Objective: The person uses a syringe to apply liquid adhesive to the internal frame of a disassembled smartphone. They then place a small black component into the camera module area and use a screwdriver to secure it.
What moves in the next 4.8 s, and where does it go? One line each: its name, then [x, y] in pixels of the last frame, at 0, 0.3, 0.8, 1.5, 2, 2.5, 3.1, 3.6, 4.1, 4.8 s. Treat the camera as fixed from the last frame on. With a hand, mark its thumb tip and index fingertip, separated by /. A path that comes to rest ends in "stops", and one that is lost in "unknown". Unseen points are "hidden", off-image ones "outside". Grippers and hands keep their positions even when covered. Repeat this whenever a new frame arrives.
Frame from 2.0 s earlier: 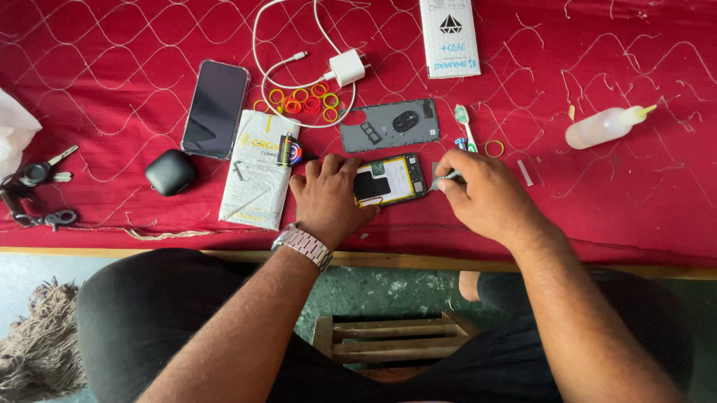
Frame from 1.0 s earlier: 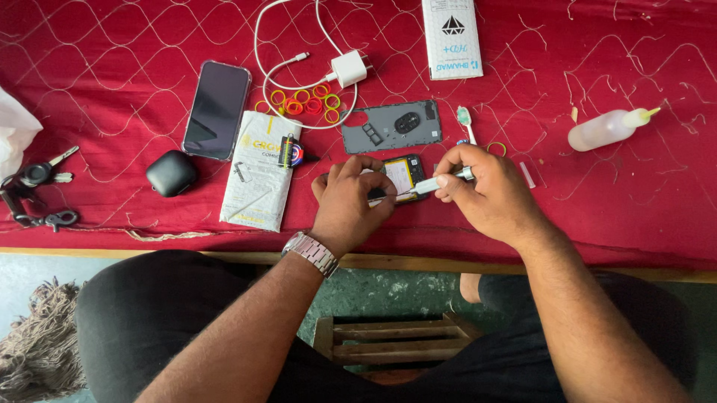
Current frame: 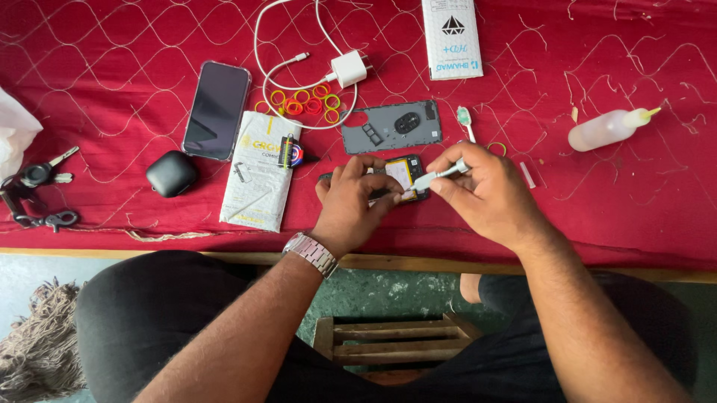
left hand: [396, 203]/[397, 194] [385, 223]/[379, 158] [375, 216]/[357, 159] [376, 216]/[357, 159] [375, 215]/[358, 159] [363, 180]/[353, 157] [390, 144]/[391, 124] [393, 132]/[393, 130] [383, 124]/[372, 115] [369, 185]/[369, 177]
right hand: [433, 184]/[435, 173] [439, 183]/[449, 179] [438, 183]/[448, 178] [438, 185]/[443, 179] [436, 181]/[436, 166] [444, 180]/[447, 149] [436, 193]/[439, 168] [435, 190]/[443, 186] [434, 195]/[430, 178] [444, 167]/[441, 168]

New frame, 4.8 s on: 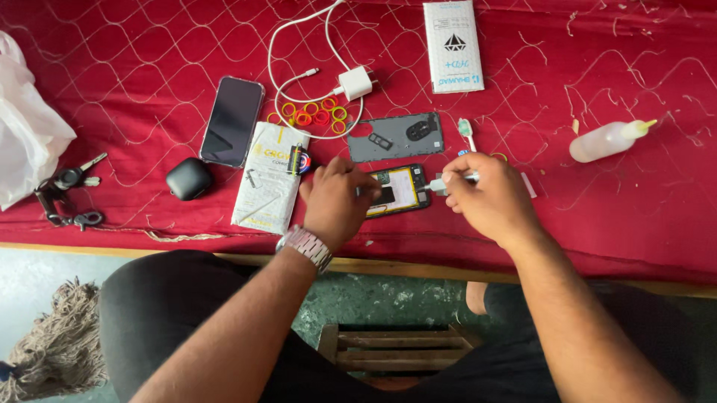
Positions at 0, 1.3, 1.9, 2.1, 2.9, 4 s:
opened smartphone with exposed battery: [381, 191] [381, 191] [385, 195] [388, 197] [404, 225] [390, 201]
silver precision screwdriver: [448, 182] [434, 192] [450, 180] [452, 176] [476, 162] [463, 178]
left hand: [376, 193]/[376, 186] [391, 210]/[392, 201] [356, 231]/[339, 175] [356, 233]/[350, 173] [418, 214]/[408, 189] [405, 218]/[433, 202]
right hand: [448, 177]/[446, 178] [432, 195]/[430, 190] [449, 187]/[459, 158] [452, 182]/[462, 156] [480, 163]/[494, 141] [465, 180]/[470, 163]

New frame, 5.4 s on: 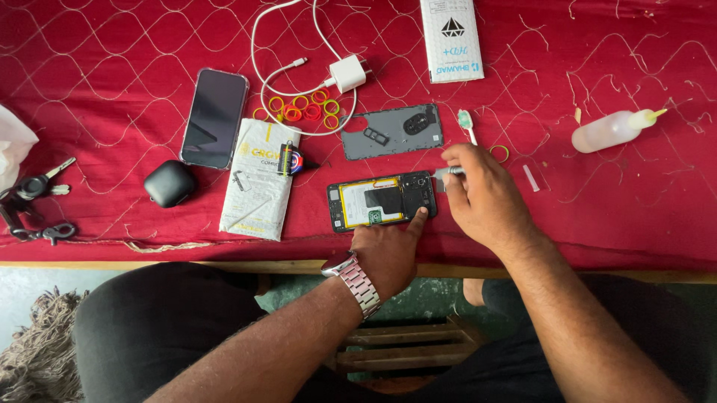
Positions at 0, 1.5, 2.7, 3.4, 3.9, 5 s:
silver precision screwdriver: [447, 172] [449, 170] [442, 171] [442, 171] [441, 172] [482, 144]
left hand: [406, 260]/[423, 211] [412, 262]/[422, 210] [410, 259]/[422, 210] [411, 260]/[421, 210] [411, 258]/[422, 209] [395, 143]/[395, 142]
right hand: [446, 175]/[447, 155] [443, 173]/[455, 162] [434, 174]/[439, 143] [436, 174]/[442, 154] [431, 175]/[439, 162] [477, 140]/[494, 133]

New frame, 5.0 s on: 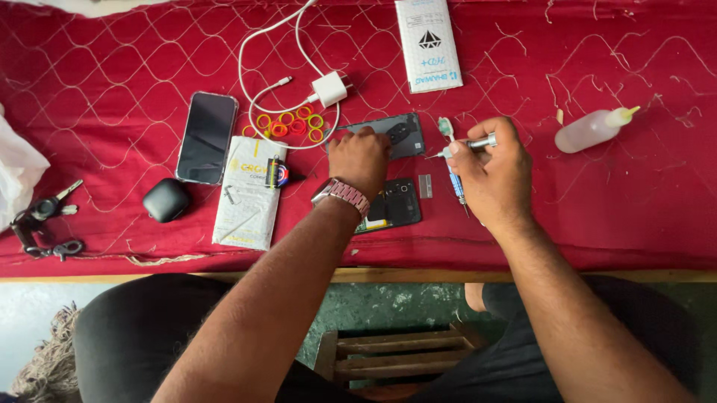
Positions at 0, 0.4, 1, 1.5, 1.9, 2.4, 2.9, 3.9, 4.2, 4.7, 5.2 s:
opened smartphone with exposed battery: [374, 207] [374, 207] [374, 207] [374, 207] [374, 207] [373, 203] [369, 198] [374, 198] [374, 198] [374, 198] [362, 198]
silver precision screwdriver: [462, 148] [460, 147] [419, 174] [419, 178] [419, 180] [408, 192] [415, 197] hidden hidden hidden hidden
left hand: [385, 151]/[385, 151] [382, 151]/[380, 140] [377, 200]/[374, 197] [381, 210]/[373, 205] [382, 210]/[375, 205] [385, 230]/[381, 192] [373, 234]/[365, 174] [370, 176]/[374, 164] [392, 168]/[398, 145] [388, 164]/[390, 157] [329, 181]/[329, 201]
right hand: [455, 144]/[472, 137] [453, 144]/[469, 138] [414, 172]/[425, 166] [413, 177]/[425, 171] [412, 178]/[424, 173] [403, 196]/[412, 186] [405, 203]/[413, 191] [400, 208]/[396, 182] [401, 210]/[405, 203] [396, 210]/[405, 205] [404, 205]/[392, 186]

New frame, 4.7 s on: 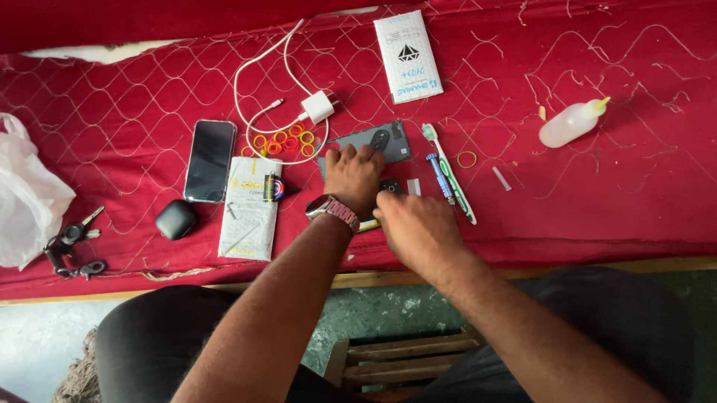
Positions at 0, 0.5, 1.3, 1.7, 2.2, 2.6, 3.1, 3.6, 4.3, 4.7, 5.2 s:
opened smartphone with exposed battery: [360, 208] [346, 207] stops
silver precision screwdriver: hidden hidden hidden hidden [395, 205] [395, 205] [392, 205] [384, 207] [387, 200] [390, 194] [391, 191]
left hand: [376, 173]/[378, 166] [316, 194]/[318, 212] [347, 214]/[346, 210] [349, 215]/[346, 211] [360, 222]/[351, 217] [363, 228]/[358, 225] [363, 229]/[356, 227] [363, 229]/[357, 224] [365, 222]/[360, 219] [349, 205]/[353, 196] [343, 193]/[340, 198]
right hand: [379, 217]/[389, 212] [381, 212]/[368, 194] [385, 215]/[386, 197] [382, 218]/[381, 217] [393, 206]/[393, 201] [391, 199]/[393, 202] [387, 203]/[389, 203] [380, 214]/[378, 206] [383, 200]/[385, 199] [388, 192]/[390, 194] [388, 189]/[390, 191]

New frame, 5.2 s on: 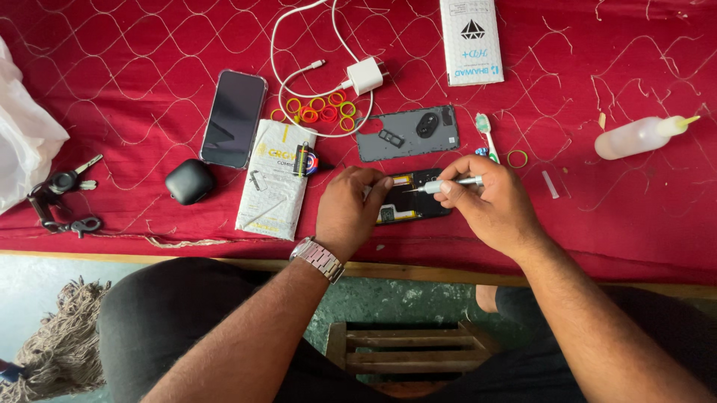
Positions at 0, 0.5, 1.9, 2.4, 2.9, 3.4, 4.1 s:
silver precision screwdriver: [445, 185] [445, 185] [440, 190] stops
left hand: [390, 180]/[383, 184] [379, 178]/[374, 180] [398, 206]/[390, 202] [395, 207]/[391, 201] [399, 211]/[387, 205] stops
right hand: [443, 183]/[442, 184] [444, 182]/[443, 184] [439, 190]/[436, 189] [433, 198]/[432, 188] [430, 202]/[432, 193] [431, 201]/[430, 191] [434, 196]/[433, 190]

